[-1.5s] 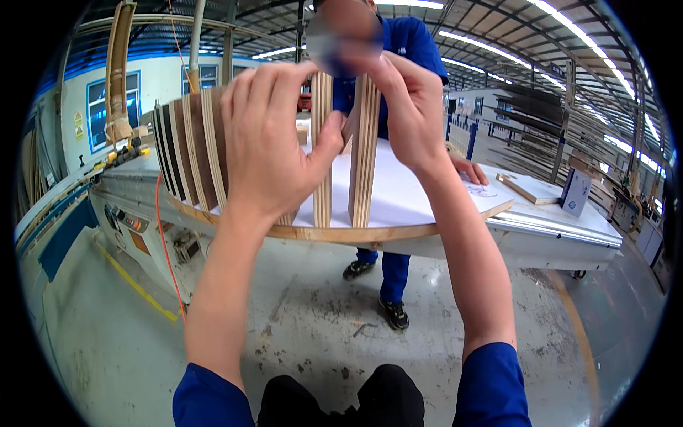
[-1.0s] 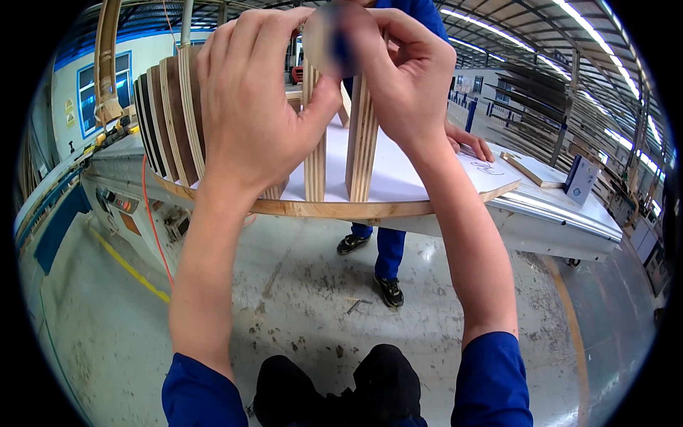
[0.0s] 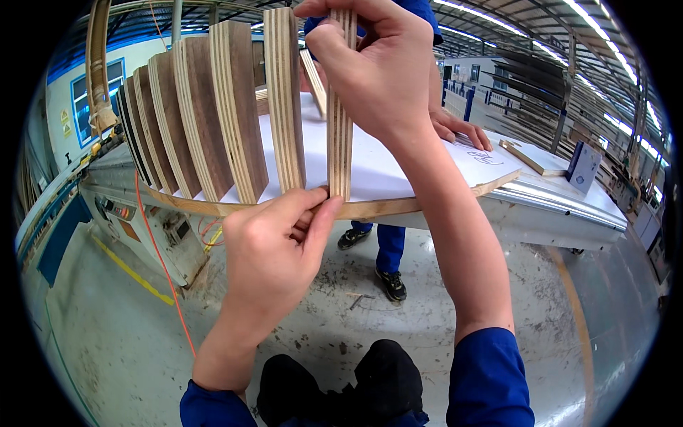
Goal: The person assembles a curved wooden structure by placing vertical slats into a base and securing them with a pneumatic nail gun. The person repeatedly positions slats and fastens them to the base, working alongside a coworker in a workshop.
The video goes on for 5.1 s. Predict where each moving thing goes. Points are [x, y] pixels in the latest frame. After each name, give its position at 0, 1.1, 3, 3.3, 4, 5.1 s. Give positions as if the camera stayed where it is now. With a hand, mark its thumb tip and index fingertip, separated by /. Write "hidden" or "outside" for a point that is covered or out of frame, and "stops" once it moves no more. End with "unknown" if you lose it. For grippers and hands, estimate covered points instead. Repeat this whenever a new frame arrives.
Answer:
yellow pneumatic nail gun: hidden hidden [277, 401] [282, 380] [244, 297] [394, 270]
walnut-faced plywood slat: [340, 109] [338, 107] [377, 110] [582, 148] [427, 75] [398, 97]
left hand: [332, 200]/[325, 194] [326, 201]/[323, 197] [296, 416]/[277, 402] [292, 393]/[285, 385] [251, 306]/[252, 311] [366, 258]/[383, 256]
right hand: [290, 73]/[276, 59] [290, 73]/[285, 46] [394, 19]/[371, 4] [571, 43]/[547, 15] [395, 7]/outside outside

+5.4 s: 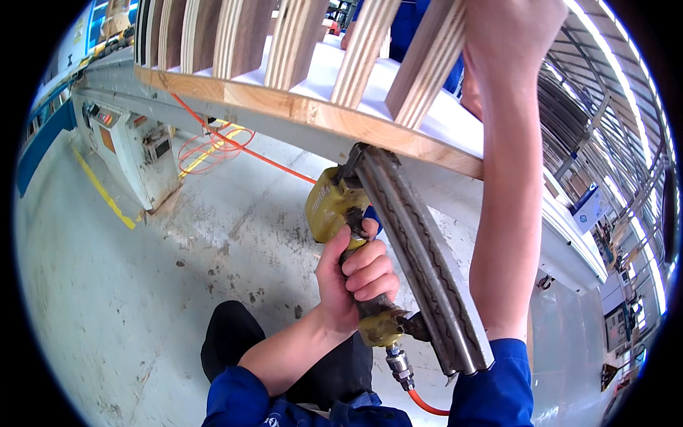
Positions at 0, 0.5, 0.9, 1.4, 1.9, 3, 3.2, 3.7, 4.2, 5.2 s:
yellow pneumatic nail gun: [374, 243] [367, 255] [369, 258] [368, 263] [370, 273] [187, 251] [150, 253] [232, 343] [227, 350] hidden
walnut-faced plywood slat: [432, 59] [430, 51] [434, 45] [429, 40] [435, 29] [441, 16] stops
walnut-faced plywood slat: hidden hidden hidden hidden hidden hidden hidden hidden [465, 113] [515, 63]
left hand: [342, 223]/[365, 225] [336, 233]/[370, 224] [338, 234]/[370, 233] [337, 242]/[365, 240] [337, 254]/[371, 244] [147, 246]/[174, 224] [161, 254]/[158, 235] [238, 354]/[230, 354] [239, 345]/[233, 340] [330, 123]/[318, 86]
right hand: outside outside outside outside outside [418, 52]/[418, 20] [387, 143]/[402, 105] [391, 119]/[412, 100] [487, 55]/[446, 94] [551, 111]/[534, 95]

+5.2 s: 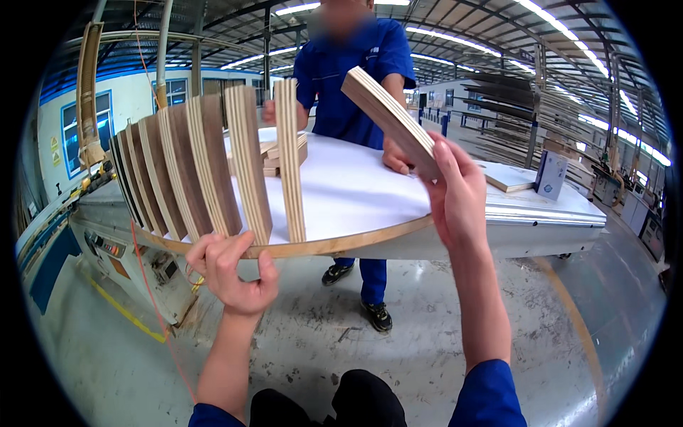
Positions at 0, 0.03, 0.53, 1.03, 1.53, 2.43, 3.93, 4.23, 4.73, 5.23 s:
walnut-faced plywood slat: [393, 123] [390, 124] [216, 284] [233, 286] [233, 279] [282, 260] [386, 131] [331, 153] [334, 152] [334, 179]
left hand: [269, 249]/[250, 234] [267, 250]/[249, 235] [218, 307]/[227, 240] [269, 299]/[251, 260] [276, 297]/[255, 262] [312, 325]/[303, 286] [276, 235]/[261, 206] [274, 245]/[261, 227] [270, 252]/[262, 232] [265, 251]/[262, 228]
right hand: [437, 146]/[423, 137] [442, 149]/[426, 138] [289, 333]/[284, 316] [309, 186]/[315, 178] [453, 292]/[407, 261] [344, 189]/[327, 139] [359, 149]/[345, 139] [317, 190]/[319, 174] [330, 237]/[324, 188] [340, 237]/[349, 210]

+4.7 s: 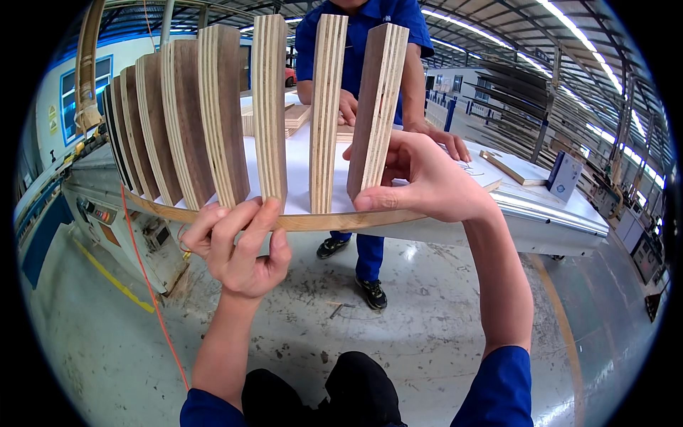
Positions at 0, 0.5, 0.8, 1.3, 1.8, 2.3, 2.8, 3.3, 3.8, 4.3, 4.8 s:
walnut-faced plywood slat: [376, 115] [371, 147] [369, 128] [374, 119] [372, 117] [374, 118] [370, 115] [378, 121] [378, 116] stops
left hand: [281, 226]/[274, 202] [274, 225]/[275, 197] [271, 229]/[271, 199] [276, 228]/[258, 202] [276, 228]/[256, 204] [271, 230]/[257, 204] [269, 233]/[257, 206] [276, 234]/[265, 211] [267, 233]/[256, 206] [266, 235]/[254, 206] [338, 222]/[336, 209]
right hand: [360, 215]/[349, 157] [369, 215]/[374, 184] [366, 212]/[373, 187] [366, 219]/[369, 179] [366, 219]/[370, 184] [367, 218]/[375, 189] [364, 215]/[369, 188] [389, 208]/[373, 157] [398, 9]/[364, 4] [365, 25]/[347, 31] [366, 30]/[352, 34]

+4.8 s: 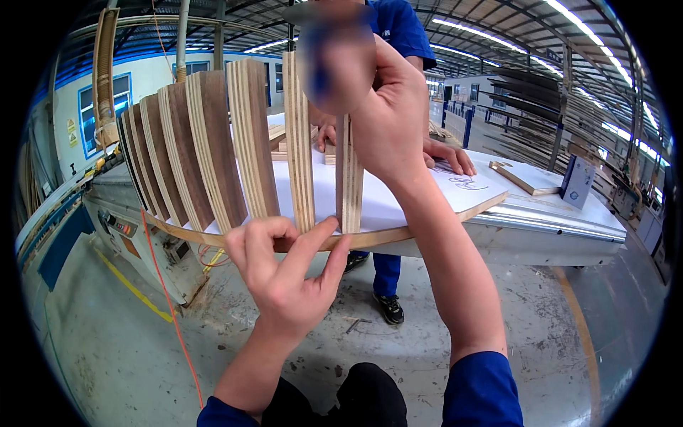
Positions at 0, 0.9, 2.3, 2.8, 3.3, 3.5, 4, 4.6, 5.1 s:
yellow pneumatic nail gun: hidden hidden [279, 412] [279, 417] [242, 328] [263, 336] [353, 316] [364, 314] [363, 314]
walnut-faced plywood slat: [350, 143] [351, 140] [463, 136] [384, 160] [374, 149] [359, 153] [358, 154] [354, 143] [355, 142]
left hand: [329, 242]/[324, 231] [332, 233]/[329, 225] [287, 425]/[274, 414] [286, 416]/[280, 411] [253, 349]/[253, 350] [268, 345]/[277, 332] [326, 307]/[342, 306] [336, 301]/[352, 303] [337, 297]/[341, 334]
right hand: [336, 57]/[327, 62] [333, 55]/[321, 61] [470, 50]/[443, 28] [388, 56]/[368, 50] [365, 55]/[349, 59] [346, 61]/[333, 63] [329, 82]/[315, 92] [340, 51]/[326, 59] [341, 52]/[327, 60]

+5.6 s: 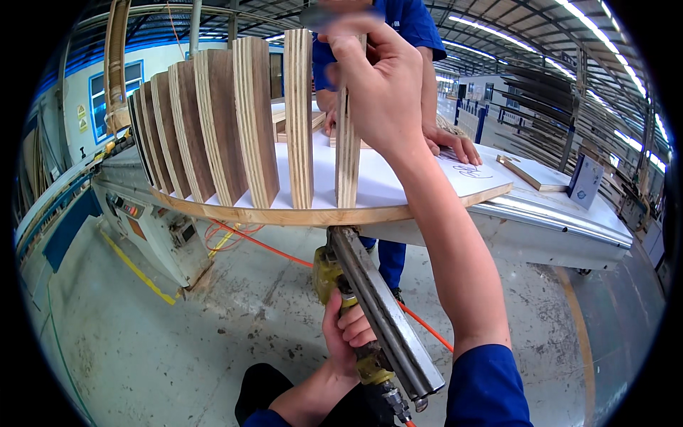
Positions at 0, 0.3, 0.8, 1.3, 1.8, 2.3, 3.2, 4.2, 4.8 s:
yellow pneumatic nail gun: [359, 302] [361, 304] [359, 308] [360, 311] [366, 312] [369, 314] [173, 303] [288, 393] [288, 393]
walnut-faced plywood slat: hidden hidden hidden hidden hidden [369, 159] [369, 159] [408, 186] [409, 138]
left hand: [331, 288]/[335, 328] [336, 286]/[336, 325] [332, 295]/[335, 331] [334, 302]/[354, 300] [341, 298]/[342, 338] [343, 299]/[346, 342] [174, 308]/[182, 296] [322, 392]/[316, 382] [331, 290]/[330, 270]
right hand: [337, 38]/[324, 46] [333, 36]/[322, 45] [329, 35]/[321, 44] [330, 36]/[321, 44] [332, 33]/[322, 41] [331, 33]/[321, 45] [345, 220]/[350, 166] [398, 129]/[385, 137] [424, 131]/[410, 117]

